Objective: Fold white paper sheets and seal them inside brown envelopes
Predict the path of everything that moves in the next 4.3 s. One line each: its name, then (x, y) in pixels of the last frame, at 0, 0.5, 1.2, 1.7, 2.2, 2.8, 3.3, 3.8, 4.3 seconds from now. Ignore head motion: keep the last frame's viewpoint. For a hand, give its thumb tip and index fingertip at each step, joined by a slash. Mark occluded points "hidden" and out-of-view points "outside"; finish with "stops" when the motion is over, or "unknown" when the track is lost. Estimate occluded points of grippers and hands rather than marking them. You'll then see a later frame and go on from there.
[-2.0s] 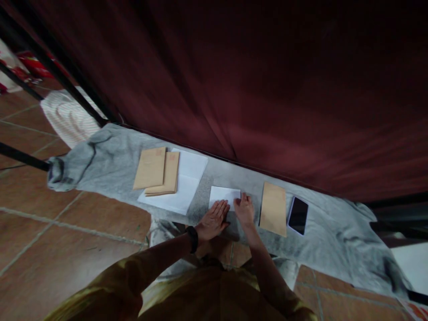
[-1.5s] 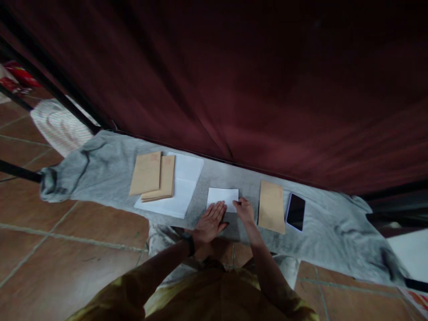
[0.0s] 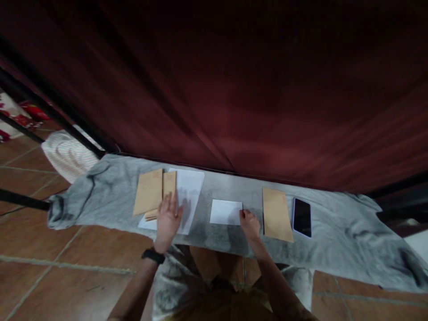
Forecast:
brown envelope: (148, 191) (164, 195) (188, 202) (193, 205) (193, 206) (196, 209) (199, 220) (202, 223) (205, 222)
right hand: (242, 213)/(242, 216) (238, 214)/(242, 215) (242, 214)/(242, 215) (230, 210)/(228, 210) (216, 214)/(213, 212) (221, 214)/(216, 212) (227, 218)/(222, 216) (233, 220)/(232, 214) (230, 223)/(225, 220)

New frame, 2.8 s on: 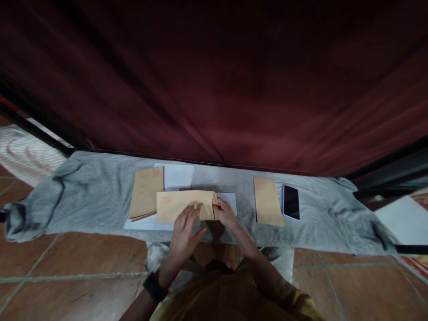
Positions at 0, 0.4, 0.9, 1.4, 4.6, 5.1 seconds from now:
brown envelope: (186, 204) (190, 215) (194, 218) (197, 217) (206, 226) (193, 219)
left hand: (205, 227)/(201, 213) (201, 228)/(202, 200) (202, 230)/(204, 205) (206, 229)/(214, 207) (210, 241)/(227, 218) (196, 227)/(211, 206)
right hand: (213, 207)/(208, 205) (219, 211)/(214, 209) (226, 212)/(224, 206) (223, 215)/(217, 213) unknown

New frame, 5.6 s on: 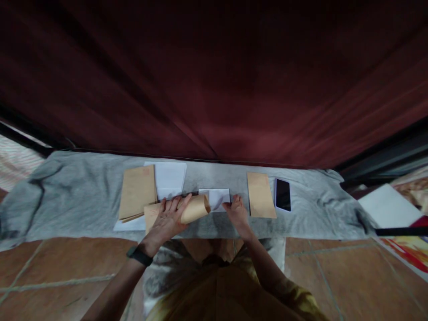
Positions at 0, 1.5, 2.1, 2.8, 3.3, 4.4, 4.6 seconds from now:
folded white paper: (215, 200) (223, 202) (215, 203) (223, 198) hidden hidden hidden
brown envelope: (176, 213) (175, 211) (182, 208) (194, 207) (205, 194) (209, 188) (214, 189)
left hand: (185, 220)/(190, 196) (185, 221)/(188, 194) (191, 218)/(195, 194) (201, 220)/(205, 195) (194, 212)/(188, 204) (214, 205)/(210, 204) (214, 203)/(210, 199)
right hand: (224, 204)/(231, 198) (235, 203)/(233, 208) (225, 205)/(224, 210) (219, 205)/(218, 212) (226, 198)/(221, 204) (225, 206)/(231, 199) (227, 204)/(230, 198)

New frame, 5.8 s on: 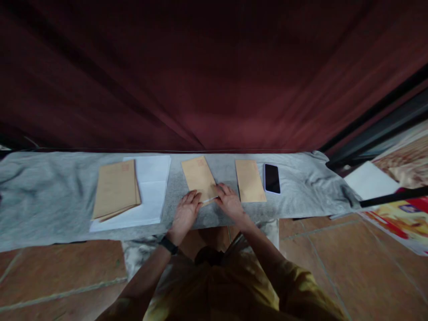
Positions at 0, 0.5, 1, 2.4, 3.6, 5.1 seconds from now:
brown envelope: (199, 178) (200, 178) (200, 178) (200, 179) (200, 179) (209, 169)
left hand: (200, 203)/(201, 195) (198, 205)/(205, 199) (202, 203)/(206, 198) (204, 214)/(208, 201) (204, 217)/(205, 202) (205, 194)/(205, 195)
right hand: (215, 199)/(214, 188) (216, 197)/(213, 194) (217, 198)/(213, 195) (205, 210)/(202, 199) (208, 210)/(207, 198) (218, 190)/(216, 198)

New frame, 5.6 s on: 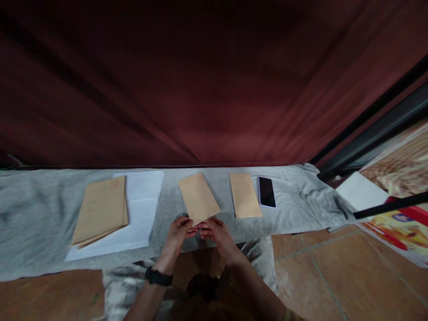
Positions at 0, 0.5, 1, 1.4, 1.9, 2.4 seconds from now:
left hand: (195, 219)/(193, 221) (186, 221)/(185, 220) (201, 235)/(198, 221) (203, 239)/(199, 223) (196, 242)/(192, 226) (193, 241)/(190, 226)
right hand: (206, 218)/(203, 223) (197, 236)/(195, 222) (202, 235)/(198, 221) (211, 230)/(209, 217) (210, 229)/(208, 217) (210, 215)/(209, 214)

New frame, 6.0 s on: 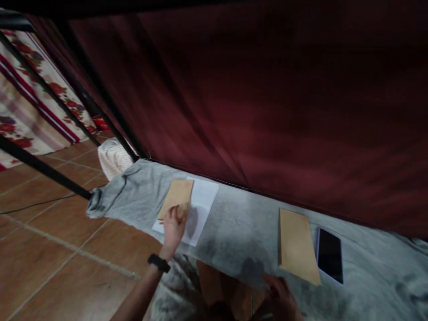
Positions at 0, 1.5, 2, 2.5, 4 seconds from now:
white paper sheet: (194, 209) (196, 205) (211, 204) hidden (241, 226)
left hand: (187, 215)/(184, 210) (196, 238)/(192, 222) (196, 237)/(190, 221) (218, 240)/(219, 223) (252, 222)/(253, 209)
right hand: (270, 286)/(263, 281) (208, 216)/(207, 217) (231, 214)/(228, 215) unknown

